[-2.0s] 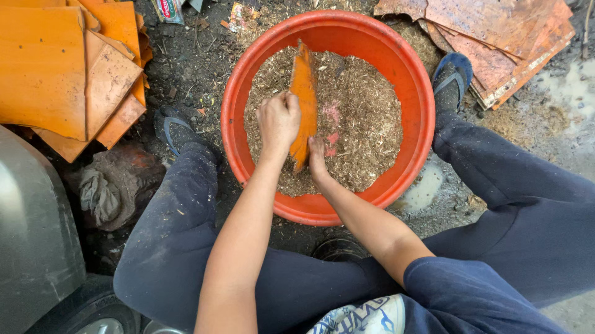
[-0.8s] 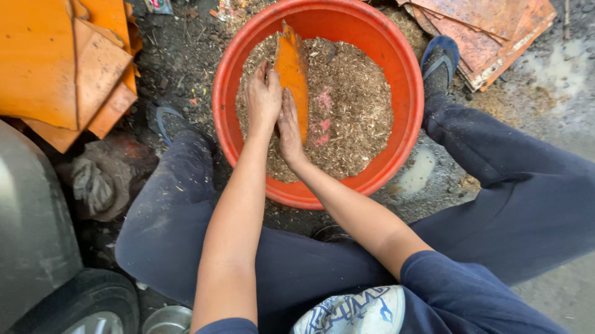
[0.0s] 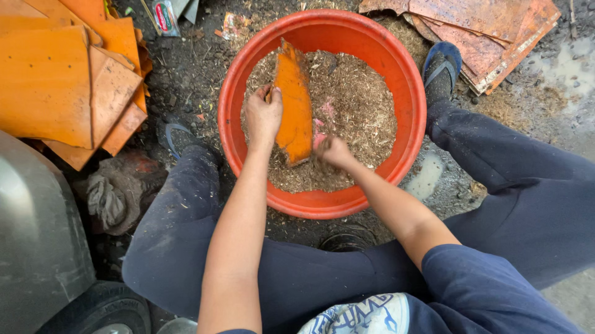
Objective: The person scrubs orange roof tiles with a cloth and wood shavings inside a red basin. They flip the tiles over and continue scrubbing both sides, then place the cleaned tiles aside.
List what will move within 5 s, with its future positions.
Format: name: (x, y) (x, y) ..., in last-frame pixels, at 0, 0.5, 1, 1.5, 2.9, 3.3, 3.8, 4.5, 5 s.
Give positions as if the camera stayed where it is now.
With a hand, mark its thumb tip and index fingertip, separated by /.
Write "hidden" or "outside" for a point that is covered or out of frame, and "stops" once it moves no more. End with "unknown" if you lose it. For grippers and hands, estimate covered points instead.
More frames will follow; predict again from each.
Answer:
orange roof tile: (294, 104) (293, 96) (292, 95) (292, 100) (290, 96) (298, 99) (299, 95) (297, 91) (295, 108)
left hand: (276, 88)/(269, 84) (273, 88)/(266, 85) (277, 87)/(276, 88) (272, 89)/(267, 88) (280, 85)/(276, 88) (282, 86)/(277, 88) (283, 86)/(278, 88) (285, 82)/(282, 87) (282, 92)/(281, 95)
right hand: (320, 154)/(318, 148) (308, 102)/(314, 92) (307, 82)/(311, 75) (318, 153)/(318, 137) (309, 75)/(303, 75) (316, 156)/(314, 140) (316, 98)/(321, 86) (309, 102)/(310, 95) (316, 186)/(304, 164)

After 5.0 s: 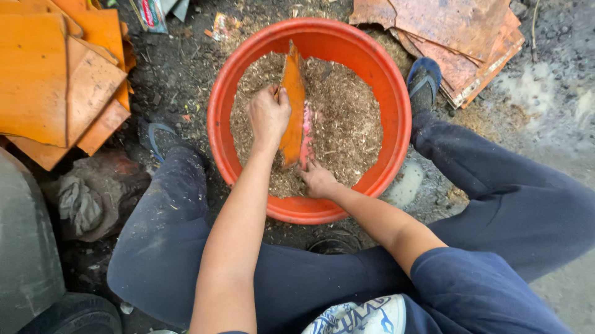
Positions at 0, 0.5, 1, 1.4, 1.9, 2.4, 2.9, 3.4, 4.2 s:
orange roof tile: (294, 106) (296, 94) (296, 92) (296, 92) (285, 113) (280, 140) (289, 138) (294, 134) (273, 127)
left hand: (283, 89)/(280, 92) (280, 84)/(278, 86) (282, 83)/(278, 76) (288, 89)/(286, 76) (274, 130)/(276, 122) (271, 155)/(271, 151) (279, 161)/(278, 149) (281, 155)/(279, 146) (255, 138)/(256, 135)
right hand: (310, 186)/(298, 164) (300, 103)/(308, 97) (291, 126)/(295, 114) (298, 119)/(296, 105) (282, 101)/(280, 87) (268, 94)/(270, 72) (283, 79)/(285, 70) (292, 60)/(294, 53) (297, 153)/(297, 137)

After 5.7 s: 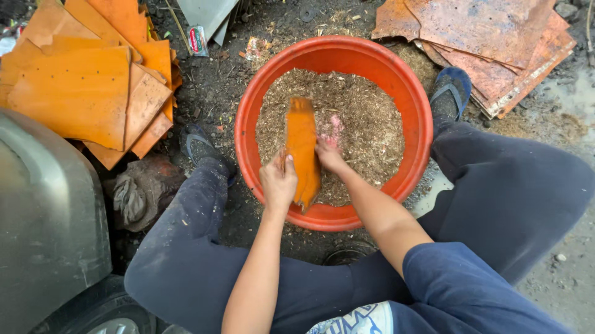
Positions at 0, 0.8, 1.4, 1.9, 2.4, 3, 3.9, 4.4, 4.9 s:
orange roof tile: (302, 153) (297, 152) (315, 163) (298, 167) (318, 160) (304, 142) (310, 150) (304, 145) (299, 139)
left hand: (287, 156)/(288, 153) (288, 147)/(288, 152) (304, 181)/(306, 177) (288, 174)/(288, 165) (299, 190)/(301, 182) (294, 168)/(292, 156) (287, 139)/(296, 150) (280, 132)/(286, 126) (286, 129)/(286, 125)
right hand: (317, 147)/(318, 132) (324, 164)/(323, 166) (316, 97)/(306, 103) (304, 116)/(306, 96) (337, 93)/(332, 106) (315, 106)/(316, 97) (307, 125)/(302, 113) (297, 138)/(298, 120) (299, 144)/(302, 129)

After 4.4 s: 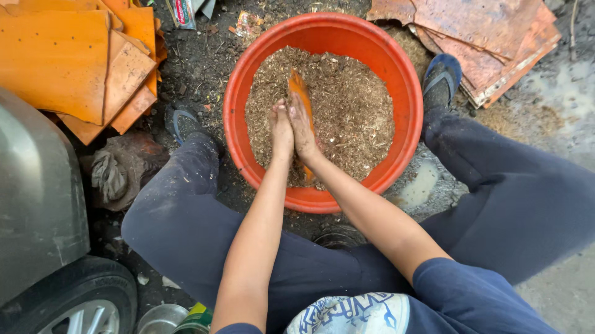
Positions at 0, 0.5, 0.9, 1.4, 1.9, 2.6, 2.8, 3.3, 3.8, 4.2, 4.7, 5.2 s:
orange roof tile: (303, 121) (297, 115) (296, 117) (305, 116) (295, 124) (296, 122) (296, 123) (300, 121) (303, 119) (305, 118) (305, 110) (348, 117)
left hand: (280, 105)/(285, 101) (285, 104)/(284, 102) (272, 106)/(266, 105) (280, 101)/(255, 91) (280, 111)/(271, 102) (278, 110)/(277, 104) (275, 112)/(273, 107) (272, 111)/(280, 119) (273, 112)/(279, 124) (275, 109)/(279, 117) (291, 98)/(295, 103) (299, 120)/(299, 125)
right hand: (298, 111)/(298, 95) (298, 118)/(301, 105) (302, 126)/(300, 122) (311, 144)/(307, 136) (316, 176)/(318, 156) (309, 131)/(304, 126) (305, 137)/(306, 127) (298, 112)/(300, 95) (303, 100)/(308, 85) (297, 98)/(298, 81) (311, 127)/(307, 128) (373, 109)/(370, 105)

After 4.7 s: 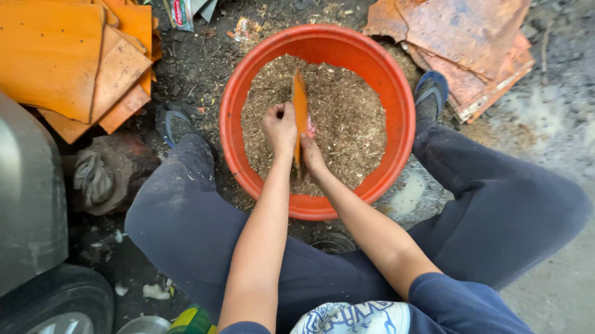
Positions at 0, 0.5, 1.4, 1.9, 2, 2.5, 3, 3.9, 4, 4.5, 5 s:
orange roof tile: (299, 116) (339, 123) (290, 106) (298, 79) (299, 75) (291, 86) (287, 100) (289, 99) (290, 100) (294, 95) (294, 96)
left hand: (286, 103)/(289, 109) (291, 126)/(291, 131) (272, 117)/(266, 115) (300, 104)/(284, 91) (298, 98)/(286, 82) (284, 99)/(278, 85) (276, 103)/(270, 89) (284, 106)/(283, 94) (283, 103)/(284, 94) (282, 104)/(279, 92) (290, 96)/(288, 86)
right hand: (303, 133)/(298, 134) (365, 116)/(361, 112) (363, 96)/(356, 99) (307, 89)/(313, 58) (304, 105)/(307, 74) (322, 122)/(317, 107) (279, 88)/(276, 64) (294, 111)/(301, 100) (290, 115)/(299, 95) (294, 116)/(294, 100) (305, 126)/(305, 113)

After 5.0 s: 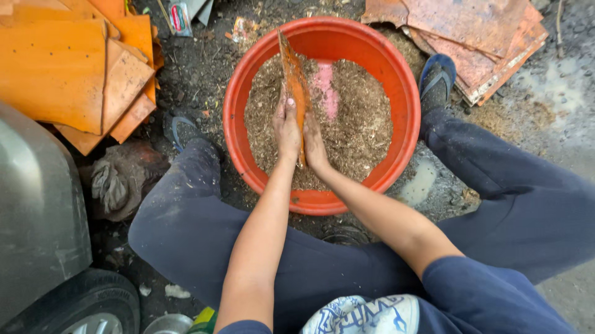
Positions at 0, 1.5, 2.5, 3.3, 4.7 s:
orange roof tile: (295, 97) (284, 106) (300, 88) (314, 79) (277, 106)
left hand: (290, 98)/(288, 88) (261, 108)/(263, 99) (280, 98)/(290, 101) (306, 113)/(303, 102) (268, 116)/(267, 109)
right hand: (307, 128)/(307, 113) (299, 118)/(294, 106) (297, 127)/(298, 106) (313, 16)/(325, 7) (308, 128)/(311, 101)

